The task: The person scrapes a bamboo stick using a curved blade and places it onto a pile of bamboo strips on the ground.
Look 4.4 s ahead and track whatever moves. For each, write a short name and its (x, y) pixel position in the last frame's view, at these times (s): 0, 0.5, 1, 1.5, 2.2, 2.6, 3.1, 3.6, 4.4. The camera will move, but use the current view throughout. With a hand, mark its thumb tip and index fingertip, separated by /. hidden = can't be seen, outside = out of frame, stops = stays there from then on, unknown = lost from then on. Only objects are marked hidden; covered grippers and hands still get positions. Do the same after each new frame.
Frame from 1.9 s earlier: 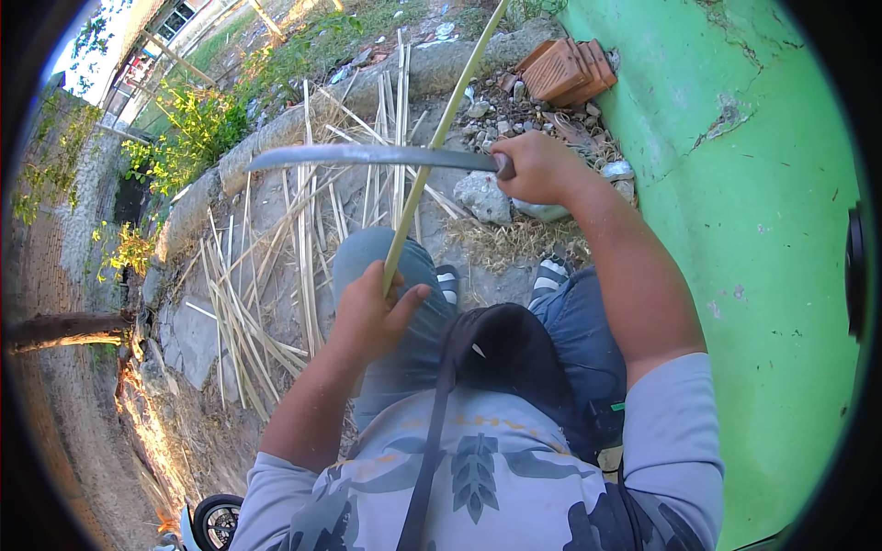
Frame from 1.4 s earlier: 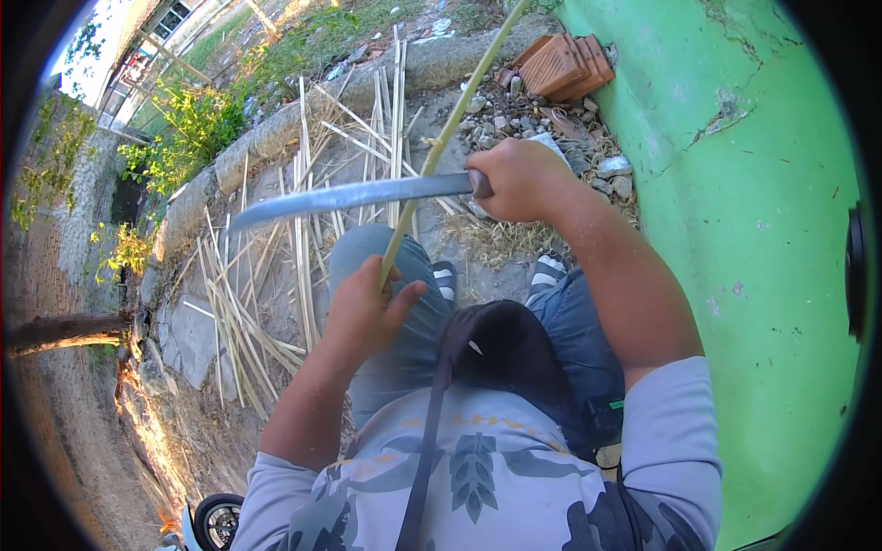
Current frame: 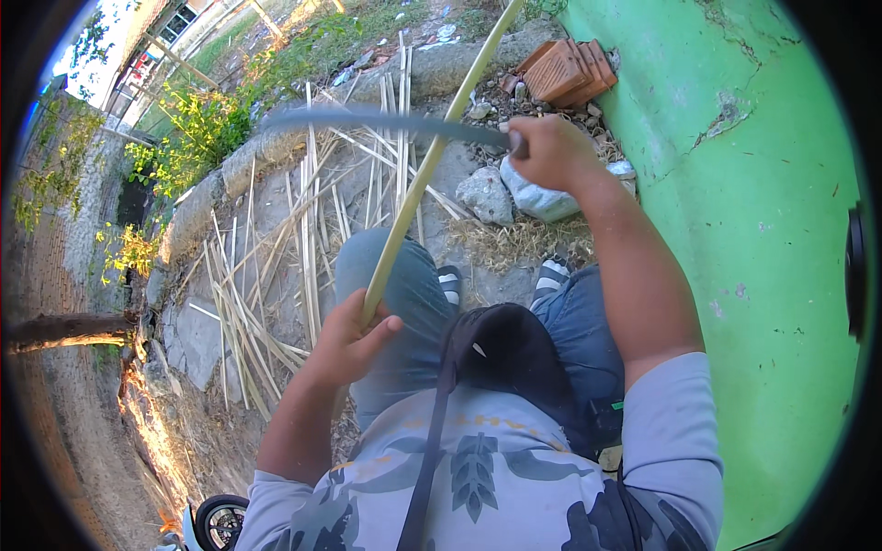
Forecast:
curved machete: (411, 124) (509, 24) (507, 18) (446, 24) (444, 123) (488, 64) (423, 145) (448, 106) (417, 179)
long bamboo stick: (413, 197) (420, 212) (462, 182) (461, 177) (419, 219) (399, 220) (407, 225) (411, 230) (420, 239)
left hand: (399, 321)/(383, 318) (372, 369)/(367, 372) (382, 389)/(368, 385) (433, 288)/(426, 272) (367, 321)/(384, 326) (340, 363)/(355, 371) (368, 356)/(370, 370) (386, 380)/(366, 376) (399, 371)/(377, 371)
right hand: (514, 151)/(522, 143) (517, 110)/(527, 121) (502, 121)/(503, 129) (479, 153)/(481, 153) (532, 161)/(540, 148) (560, 134)/(572, 128) (517, 162)/(520, 150) (542, 143)/(548, 137) (518, 176)/(520, 171)

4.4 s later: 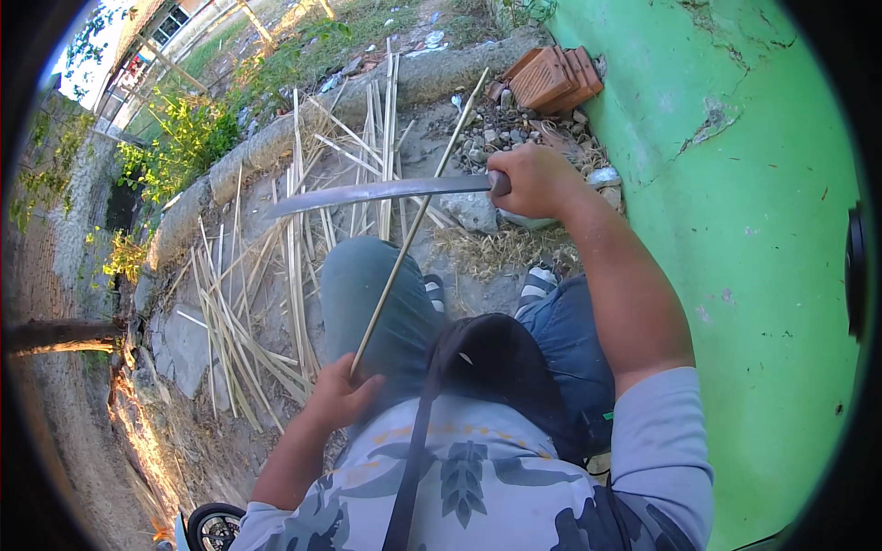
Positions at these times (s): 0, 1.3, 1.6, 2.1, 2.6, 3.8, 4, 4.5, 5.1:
curved machete: (402, 189) (418, 156) (410, 178) (429, 158) (428, 123) (447, 99) (416, 166) (415, 146) (379, 154)
long bamboo stick: (405, 248) (407, 257) (409, 258) (402, 255) (401, 241) (396, 237) (403, 241) (410, 233) (398, 195)
left hand: (385, 379)/(363, 380) (386, 379)/(369, 374) (384, 381)/(370, 372) (375, 376)/(366, 369) (361, 374)/(352, 340) (356, 357)/(354, 362) (355, 359)/(352, 366) (377, 356)/(363, 352) (389, 313)/(362, 313)
right hand: (503, 186)/(505, 181) (500, 180)/(503, 179) (502, 181)/(505, 178) (516, 171)/(520, 159) (516, 153)/(526, 151) (524, 148)/(532, 145) (513, 158)/(520, 154) (498, 165)/(502, 162) (481, 176)/(486, 173)

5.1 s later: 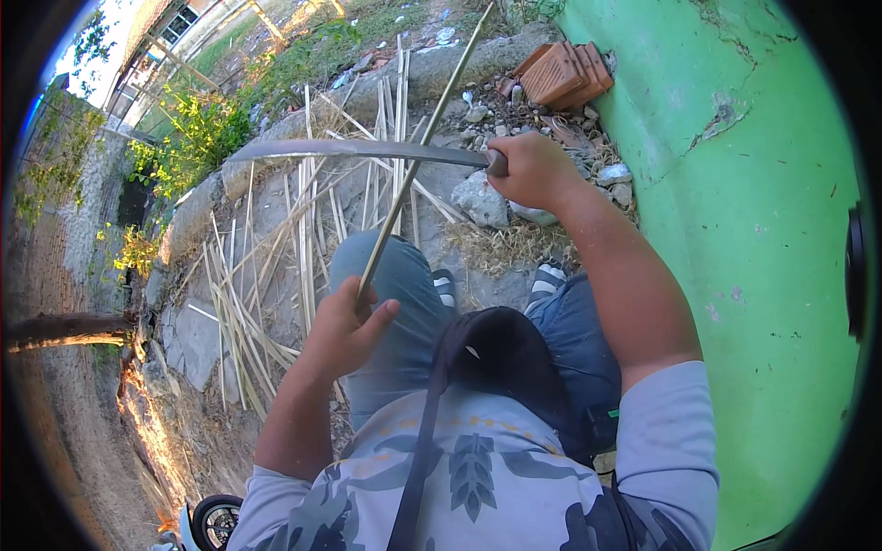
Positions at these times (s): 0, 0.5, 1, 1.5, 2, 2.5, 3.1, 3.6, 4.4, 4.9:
curved machete: (386, 149) (376, 180) (399, 140) (380, 172) (380, 165) (396, 152) (398, 166) (413, 120) (388, 181) (389, 182)
right hand: (488, 170)/(493, 167) (483, 177)/(488, 172) (495, 162)/(499, 160) (485, 174)/(488, 168) (480, 175)/(485, 172) (495, 166)/(498, 161) (494, 171)/(501, 167) (497, 158)/(501, 153) (497, 160)/(503, 152) (495, 170)/(498, 166)

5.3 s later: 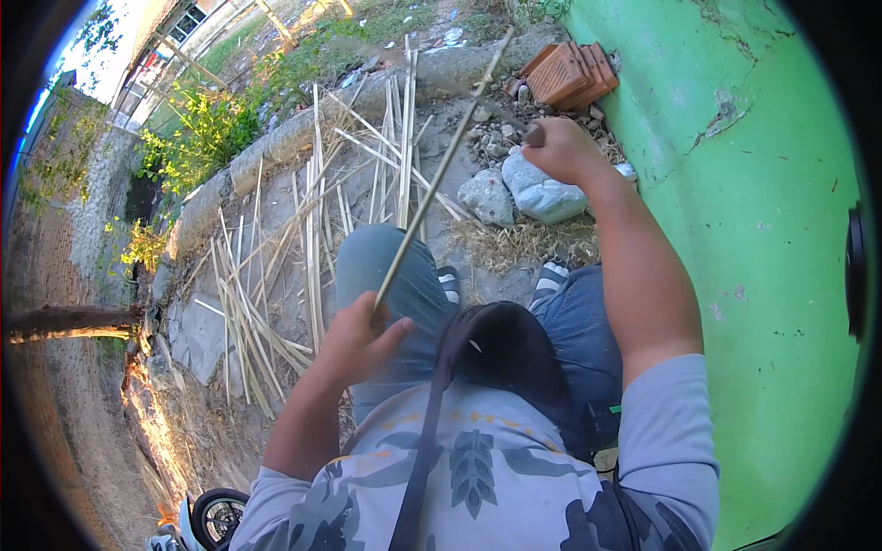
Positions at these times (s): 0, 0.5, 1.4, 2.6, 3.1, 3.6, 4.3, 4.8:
curved machete: (462, 107) (411, 116) (410, 97) (388, 176) (387, 197) (383, 222) (376, 219) (383, 199)
long bamboo stick: (425, 207) (411, 207) (386, 204) (399, 209) (405, 220) (417, 206) (413, 210) (413, 213)
left hand: (410, 324)/(382, 320) (402, 309)/(386, 305) (366, 268)/(378, 284) (379, 269)/(388, 291) (412, 299)/(395, 292) (413, 312)/(397, 297) stops
right hand: (526, 148)/(531, 143) (504, 166)/(510, 158) (504, 154)/(514, 135) (484, 188)/(497, 173) (481, 198)/(487, 191) (478, 205)/(484, 199) (474, 206)/(476, 203) (472, 204)/(474, 200)

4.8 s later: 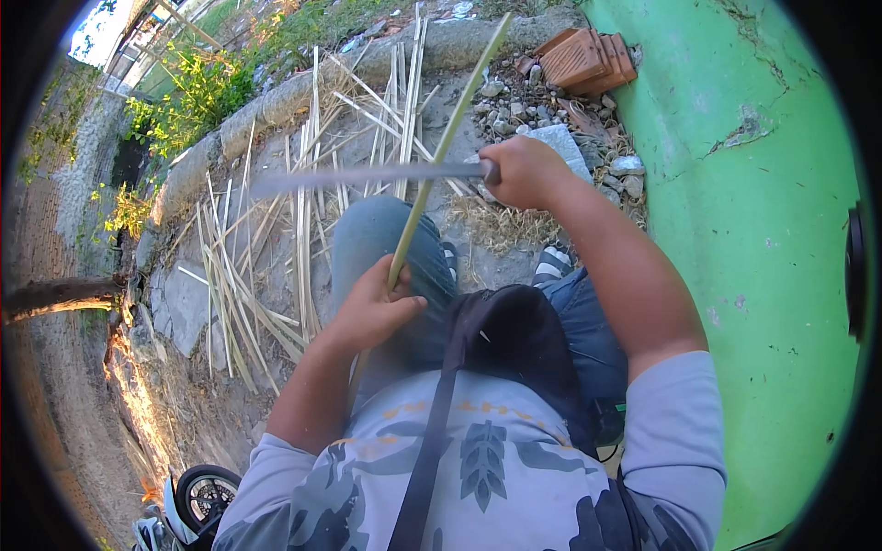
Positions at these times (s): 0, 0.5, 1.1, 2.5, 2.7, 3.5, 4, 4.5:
curved machete: (391, 172) (388, 167) (391, 206) (409, 176) (437, 100) (441, 112) (440, 117) (443, 130)
long bamboo stick: (425, 190) (416, 188) (425, 188) (434, 191) (431, 191) (428, 203) (429, 210) (430, 221)
left hand: (421, 300)/(403, 279) (416, 295)/(400, 279) (421, 298)/(403, 284) (424, 311)/(404, 292) (422, 318)/(402, 299) (407, 342)/(387, 325) (408, 355)/(388, 338) (403, 369)/(388, 348)
right hand: (488, 186)/(489, 181) (492, 176)/(493, 176) (497, 183)/(499, 179) (517, 159)/(516, 153) (539, 141)/(541, 133) (540, 142)/(544, 136) (543, 135)/(545, 132) (551, 136)/(557, 133)

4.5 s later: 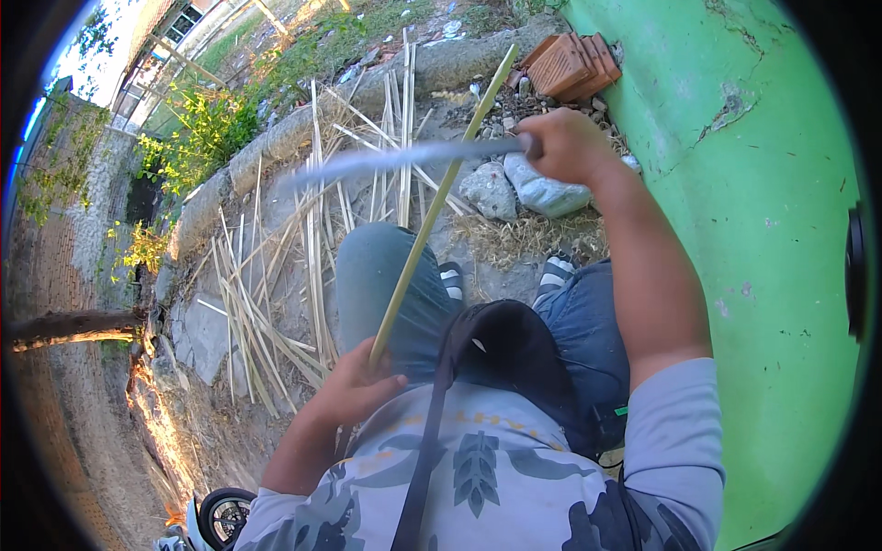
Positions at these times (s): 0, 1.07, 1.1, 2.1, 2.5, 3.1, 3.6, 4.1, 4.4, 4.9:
curved machete: (425, 153) (420, 143) (426, 135) (442, 144) (467, 131) (412, 146) (366, 203) (368, 233) (345, 183) (349, 216)
long bamboo stick: (420, 241) (408, 249) (410, 250) (433, 240) (430, 242) (421, 227) (399, 219) (410, 204) (402, 206) (412, 223)
left hand: (403, 382)/(389, 363) (389, 396)/(373, 384) (390, 397)/(373, 384) (425, 360)/(404, 342) (423, 367)/(403, 344) (403, 364)/(391, 341) (386, 359)/(372, 334) (394, 354)/(380, 329) (381, 351)/(375, 327) (377, 356)/(379, 329)
right hand: (529, 146)/(535, 142) (527, 150)/(534, 139) (532, 148)/(538, 137) (522, 173)/(521, 170) (523, 173)/(521, 167) (502, 177)/(506, 170) (478, 188)/(478, 179) (474, 192)/(477, 187) (468, 192)/(469, 184) (472, 184)/(468, 174)

